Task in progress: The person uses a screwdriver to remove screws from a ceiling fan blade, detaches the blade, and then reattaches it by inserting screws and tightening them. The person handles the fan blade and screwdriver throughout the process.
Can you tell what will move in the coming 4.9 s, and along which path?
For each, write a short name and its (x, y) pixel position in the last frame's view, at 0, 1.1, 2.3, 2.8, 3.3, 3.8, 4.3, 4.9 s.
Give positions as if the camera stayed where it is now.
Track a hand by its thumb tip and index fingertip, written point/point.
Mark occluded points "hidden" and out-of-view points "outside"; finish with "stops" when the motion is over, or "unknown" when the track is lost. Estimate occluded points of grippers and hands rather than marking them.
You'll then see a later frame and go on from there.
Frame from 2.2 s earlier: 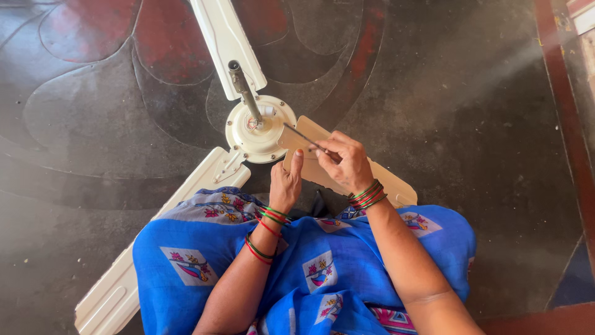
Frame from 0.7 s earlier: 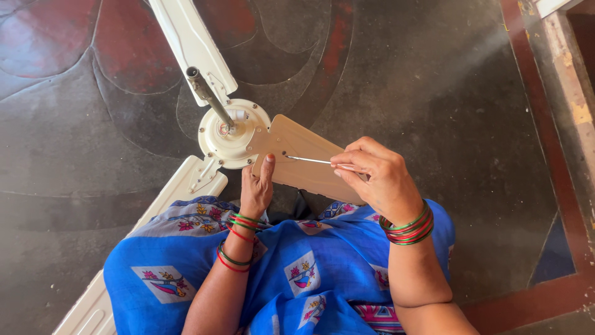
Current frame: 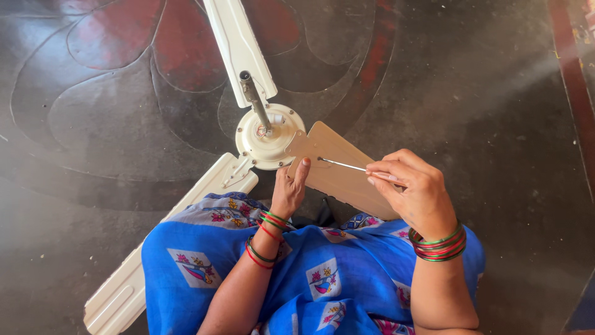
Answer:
screwdriver with orange handle: (364, 170) (363, 172) (360, 172) (356, 169) (358, 169) (360, 164) (356, 162) (356, 166)
right hand: (370, 177)/(370, 167) (368, 179)/(365, 168) (365, 179)/(364, 171) (357, 165)/(371, 164) (375, 179)/(378, 167) (372, 171)/(376, 158) (366, 162)/(372, 166) (375, 173)/(381, 162)

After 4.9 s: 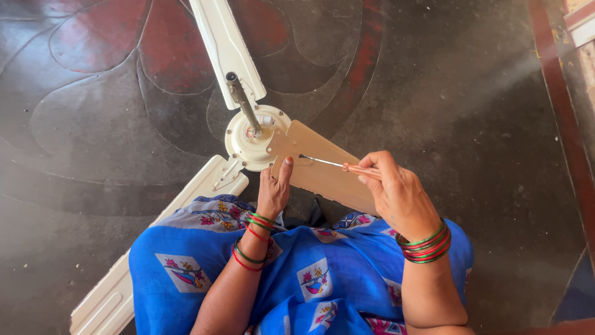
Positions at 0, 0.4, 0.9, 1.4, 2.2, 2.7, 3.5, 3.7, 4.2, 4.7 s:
right hand: (362, 173)/(368, 162) (357, 157)/(364, 156) (359, 161)/(366, 153) (354, 158)/(369, 147) (357, 152)/(367, 143) (365, 154)/(375, 151) (360, 161)/(367, 156) (356, 155)/(367, 157) (364, 164)/(367, 155) (361, 159)/(365, 162)

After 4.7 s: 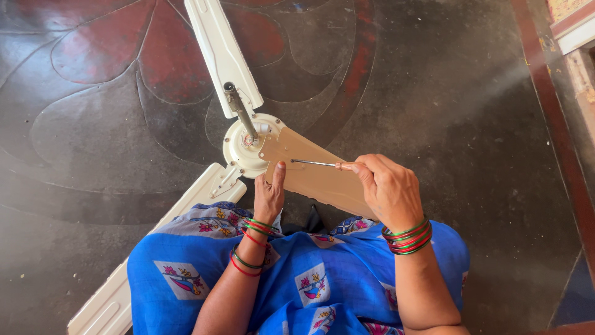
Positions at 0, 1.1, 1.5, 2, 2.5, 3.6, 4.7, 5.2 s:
left hand: (282, 162)/(286, 162) (283, 162)/(288, 164) (283, 162)/(287, 164) (279, 161)/(283, 161) (272, 160)/(279, 163) (275, 159)/(279, 159) (270, 160)/(274, 162) (276, 160)/(281, 160)
right hand: (355, 163)/(359, 166) (350, 162)/(359, 159) (345, 159)/(356, 153) (353, 166)/(353, 157) (340, 162)/(353, 172) (340, 158)/(352, 165) (340, 156)/(337, 163) (348, 167)/(350, 164)

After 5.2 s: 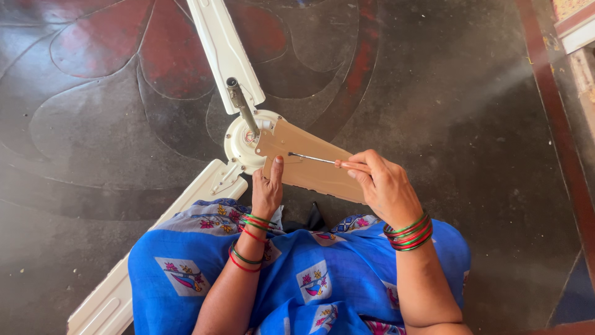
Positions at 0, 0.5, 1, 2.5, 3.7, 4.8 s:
cream fan blade: (325, 167) (325, 167) (322, 169) (311, 168) (334, 160) (321, 172)
screwdriver with orange handle: (335, 163) (323, 171) (351, 149) (339, 201) (315, 214) (301, 216)
left hand: (279, 159)/(283, 159) (278, 160)/(281, 160) (271, 157)/(274, 156) (236, 162)/(272, 157) (234, 155)/(262, 158) (255, 149)/(260, 177)
right hand: (352, 166)/(354, 163) (333, 173)/(339, 179) (365, 154)/(360, 160) (318, 169)/(337, 184) (319, 189)/(332, 184) (307, 201)/(314, 190)

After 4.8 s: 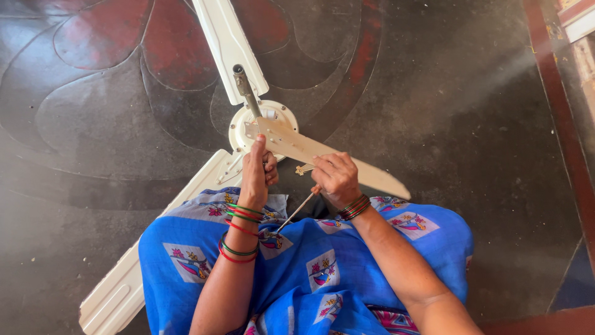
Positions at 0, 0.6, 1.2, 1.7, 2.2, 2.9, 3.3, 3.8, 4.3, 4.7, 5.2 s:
cream fan blade: (325, 158) (315, 166) (314, 170) (314, 170) (319, 168) (324, 168) (325, 170) (329, 172) (319, 171) (315, 168) (312, 169)
screwdriver with orange handle: (305, 202) (311, 190) (323, 151) (326, 150) (362, 113) (359, 136) (344, 138) (327, 146) (326, 143) stops
gold T-shaped blade trim: (306, 169) hidden hidden hidden (348, 128) (332, 148) (317, 152) (309, 150) (298, 154) (295, 151) (292, 151)
left hand: (259, 135)/(264, 163) (262, 147)/(270, 159) (264, 157)/(264, 167) (263, 157)/(266, 168) (270, 153)/(272, 168) (281, 156)/(281, 172) (284, 159)/(279, 175) (293, 164)/(293, 175) (287, 160)/(295, 171) (287, 156)/(295, 174) (283, 158)/(299, 170)
right hand: (311, 187)/(318, 176) (303, 172)/(323, 175) (316, 160)/(314, 149) (325, 160)/(327, 149) (349, 127)/(350, 123) (342, 146)/(336, 138) (324, 153)/(327, 132) (317, 153)/(319, 149) (310, 161)/(311, 152) (309, 157)/(310, 148) (306, 156)/(307, 147)

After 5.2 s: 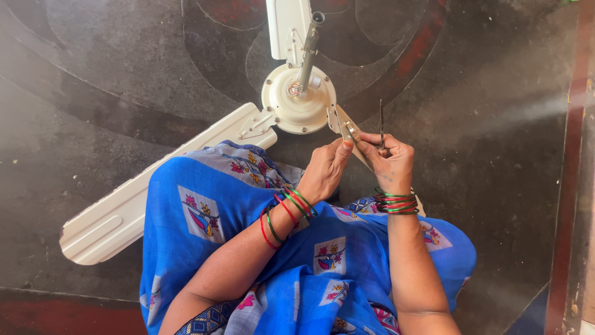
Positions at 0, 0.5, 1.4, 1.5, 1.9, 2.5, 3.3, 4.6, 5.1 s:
cream fan blade: (365, 158) (365, 159) (370, 165) (369, 167) (385, 158) (387, 177) (396, 174) (383, 149) (384, 149)
screwdriver with orange handle: (382, 134) (380, 132) (362, 146) (361, 149) (381, 143) (395, 127) (481, 240) (407, 225) (407, 227)
gold T-shaped blade trim: (354, 133) (350, 134) (346, 136) (348, 135) (358, 137) (399, 142) (411, 213) (387, 186) (386, 188)
left hand: (349, 139)/(349, 154) (344, 137)/(343, 158) (331, 138)/(335, 155) (334, 137)/(332, 158) (345, 149)/(354, 150) (361, 156)/(354, 146) (380, 227)/(404, 206) (366, 192)/(364, 178) (360, 204)/(377, 187)
right hand: (360, 142)/(362, 134) (358, 141)/(359, 132) (348, 176)/(357, 138) (348, 169)/(356, 138) (367, 153)/(368, 136) (378, 166)/(374, 148) (417, 216)/(415, 204) (389, 199)/(396, 182) (390, 205)/(393, 184)

